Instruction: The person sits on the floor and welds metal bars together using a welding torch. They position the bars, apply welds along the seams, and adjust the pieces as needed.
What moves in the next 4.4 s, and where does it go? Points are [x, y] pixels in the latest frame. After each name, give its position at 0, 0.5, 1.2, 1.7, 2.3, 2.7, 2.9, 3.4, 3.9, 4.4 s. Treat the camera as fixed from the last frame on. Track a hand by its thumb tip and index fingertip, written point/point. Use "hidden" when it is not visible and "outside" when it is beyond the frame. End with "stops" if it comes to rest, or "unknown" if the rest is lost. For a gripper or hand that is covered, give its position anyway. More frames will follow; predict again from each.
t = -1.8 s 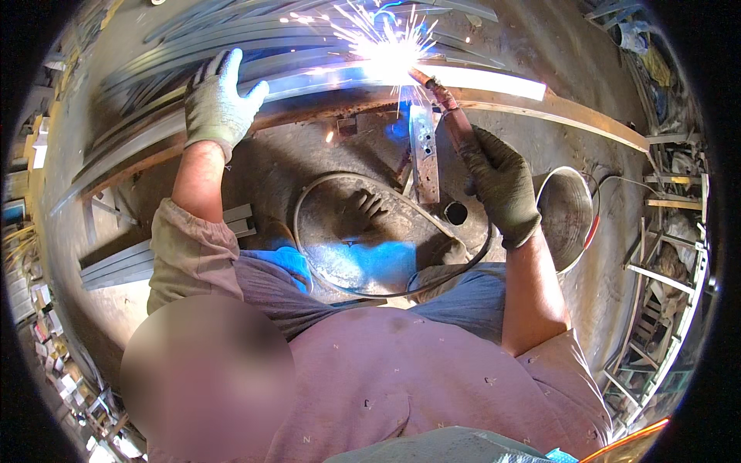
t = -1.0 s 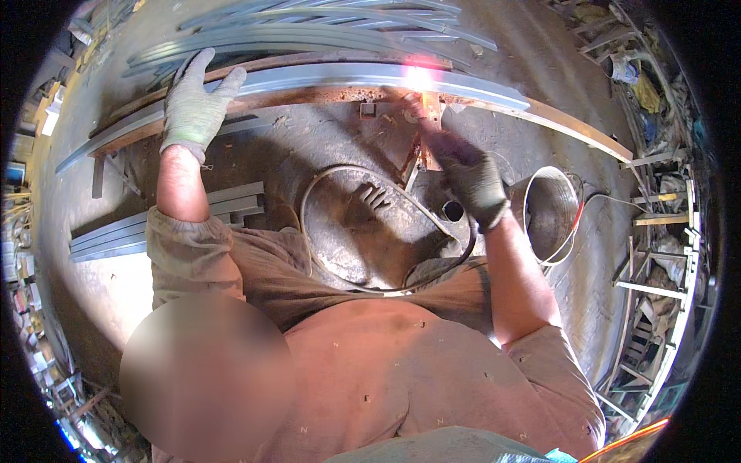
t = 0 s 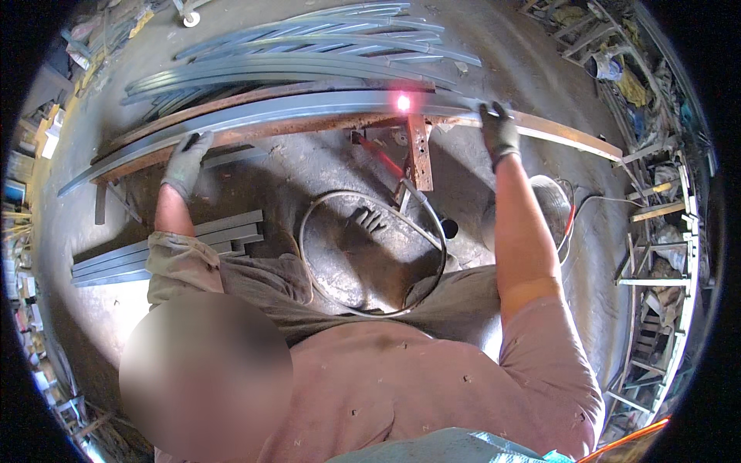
long steel tube with welded joint: [284, 109] [263, 121] [240, 119] [263, 102] [316, 87] [301, 88] [296, 46] [275, 73] hidden hidden
left hand: [208, 134]/[209, 129] [218, 128]/[223, 143] [179, 109]/[198, 109] [211, 82]/[222, 77] [292, 62]/[304, 62] [250, 63]/[261, 76] [198, 83]/[210, 77] [148, 168]/[160, 155] [248, 266]/[248, 264] [255, 256]/[250, 262]
right hand: [478, 103]/[491, 98] [502, 110]/[499, 123] [561, 130]/[549, 129] [611, 219]/[608, 206] [654, 272]/[658, 258] [614, 226]/[603, 227] [564, 115]/[562, 105] [447, 146]/[435, 134] [475, 207]/[462, 193] [453, 234]/[442, 224]

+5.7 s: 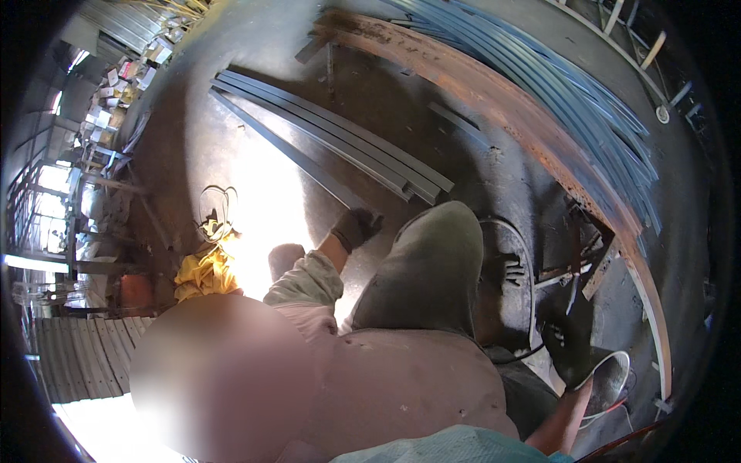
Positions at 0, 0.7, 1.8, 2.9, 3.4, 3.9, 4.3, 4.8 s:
long square steel tube: [289, 152] [325, 190] [454, 156] [485, 104] [513, 98] stops
left hand: [380, 223]/[371, 223] [476, 253]/[495, 230] [429, 116]/[445, 116] [490, 90]/[484, 100] [500, 86]/[486, 100] [454, 154]/[452, 147] [466, 147]/[464, 138] [454, 159]/[457, 151]
right hand: [545, 334]/[551, 314] [483, 241]/[494, 207] [652, 410]/[663, 391] [582, 295]/[607, 266] [539, 312]/[551, 281] [527, 300]/[534, 277] [523, 284]/[528, 271] [519, 297]/[526, 275]

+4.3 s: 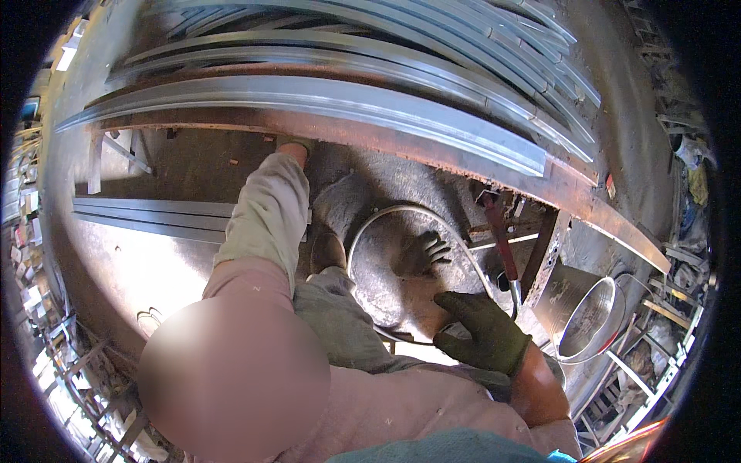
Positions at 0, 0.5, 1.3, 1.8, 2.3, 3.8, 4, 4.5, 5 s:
short square steel tube: [284, 143] [280, 148] [282, 149] [313, 153] [475, 460] [510, 445] [528, 455] outside outside
left hand: [314, 123]/[308, 112] [307, 148]/[307, 134] [308, 152]/[309, 138] [306, 163]/[313, 140] [335, 184]/[339, 131] [390, 338]/[384, 303] [425, 364]/[431, 330] [450, 377]/[485, 319] [489, 446]/[539, 402]
right hand: [435, 343]/[442, 300] [437, 350]/[442, 306] [435, 356]/[442, 317] [441, 352]/[448, 308] [432, 376]/[438, 330] [444, 359]/[458, 323] [464, 345]/[471, 322] [568, 347]/[588, 320] [613, 372]/[629, 328]

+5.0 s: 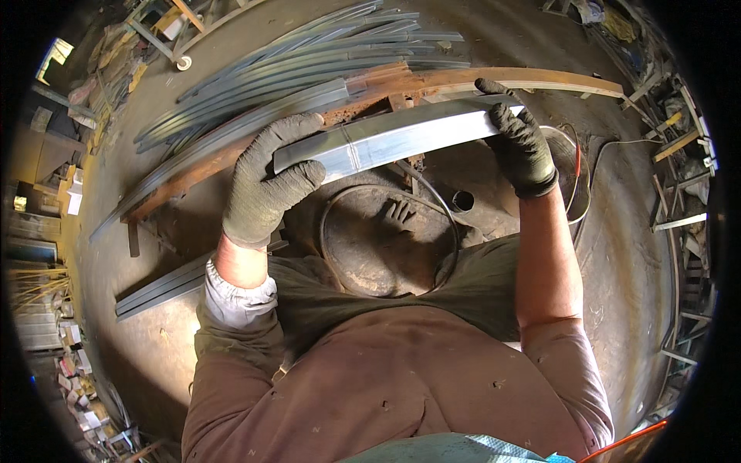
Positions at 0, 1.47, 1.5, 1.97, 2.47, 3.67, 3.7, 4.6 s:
long square steel tube: [214, 141] [214, 141] [214, 141] [214, 141] [214, 141] [206, 141] [206, 141] [231, 137]
short square steel tube: [396, 135] [385, 140] [383, 141] [391, 153] [378, 118] [443, 87] [444, 87] [423, 91]
left hand: [323, 176]/[312, 120] [314, 167]/[299, 107] [319, 170]/[306, 110] [332, 208]/[316, 128] [275, 157]/[264, 115] [299, 137]/[289, 124] [299, 136]/[288, 121] [271, 132]/[254, 110]
right hand: [499, 109]/[480, 82] [418, 156]/[419, 106] [417, 160]/[417, 108] [429, 153]/[419, 130] [488, 127]/[459, 115] [498, 103]/[496, 87] [498, 102]/[496, 88] [462, 100]/[459, 79]

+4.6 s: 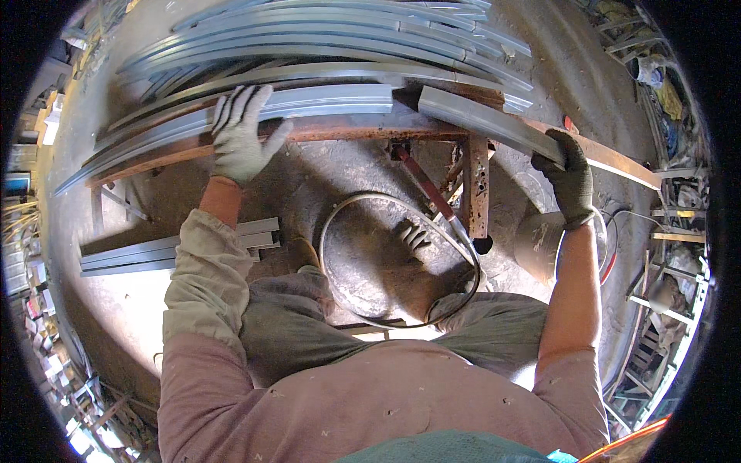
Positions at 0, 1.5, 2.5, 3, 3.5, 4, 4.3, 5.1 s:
red-handled welding torch: [428, 189] [428, 189] [457, 226] [600, 222] [551, 163] [509, 128] [500, 126] [469, 135]
long square steel tube: [226, 115] [227, 112] [239, 107] stops
short square steel tube: [494, 123] [437, 102] [451, 104] stops
left hand: [287, 123]/[267, 85] [270, 120]/[242, 84] [278, 243]/[270, 188] [375, 266]/[373, 209] [384, 215]/[365, 174] [384, 175]/[362, 145] [380, 184]/[361, 152] [388, 186]/[368, 154]
right hand: [538, 162]/[545, 135] [444, 135]/[462, 86] [468, 257]/[459, 227] [597, 249]/[582, 221] [562, 188]/[537, 160] [517, 142]/[505, 133] [506, 138]/[496, 130] [475, 147]/[466, 139]

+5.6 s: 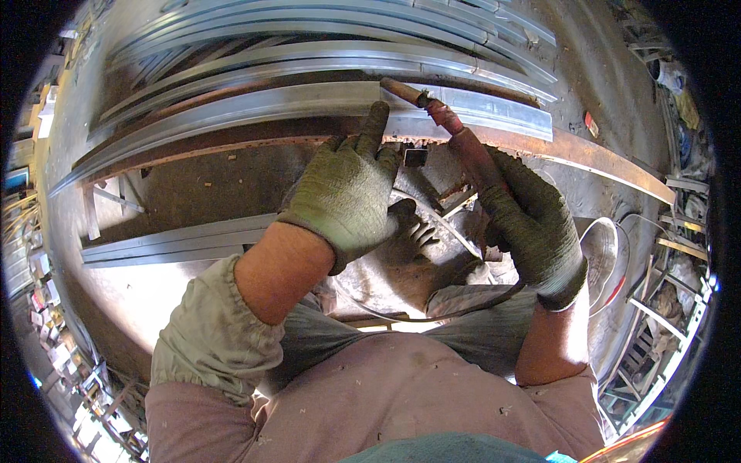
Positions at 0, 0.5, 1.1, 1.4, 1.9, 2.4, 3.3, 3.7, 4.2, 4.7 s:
red-handled welding torch: [475, 157] [473, 157] [469, 156] [470, 157] [471, 158] [471, 158] [477, 184] [469, 185] stops
left hand: [401, 205]/[379, 162] [402, 204]/[380, 158] [397, 200]/[386, 142] [404, 203]/[378, 159] [396, 202]/[389, 145] [397, 204]/[383, 155] [431, 234]/[432, 159] [451, 247]/[436, 168] stops
right hand: [483, 193]/[474, 159] [479, 186]/[471, 150] [480, 194]/[466, 151] [484, 196]/[467, 147] [484, 198]/[469, 148] [482, 199]/[468, 147] [487, 205]/[474, 179] [476, 210]/[463, 177] stops

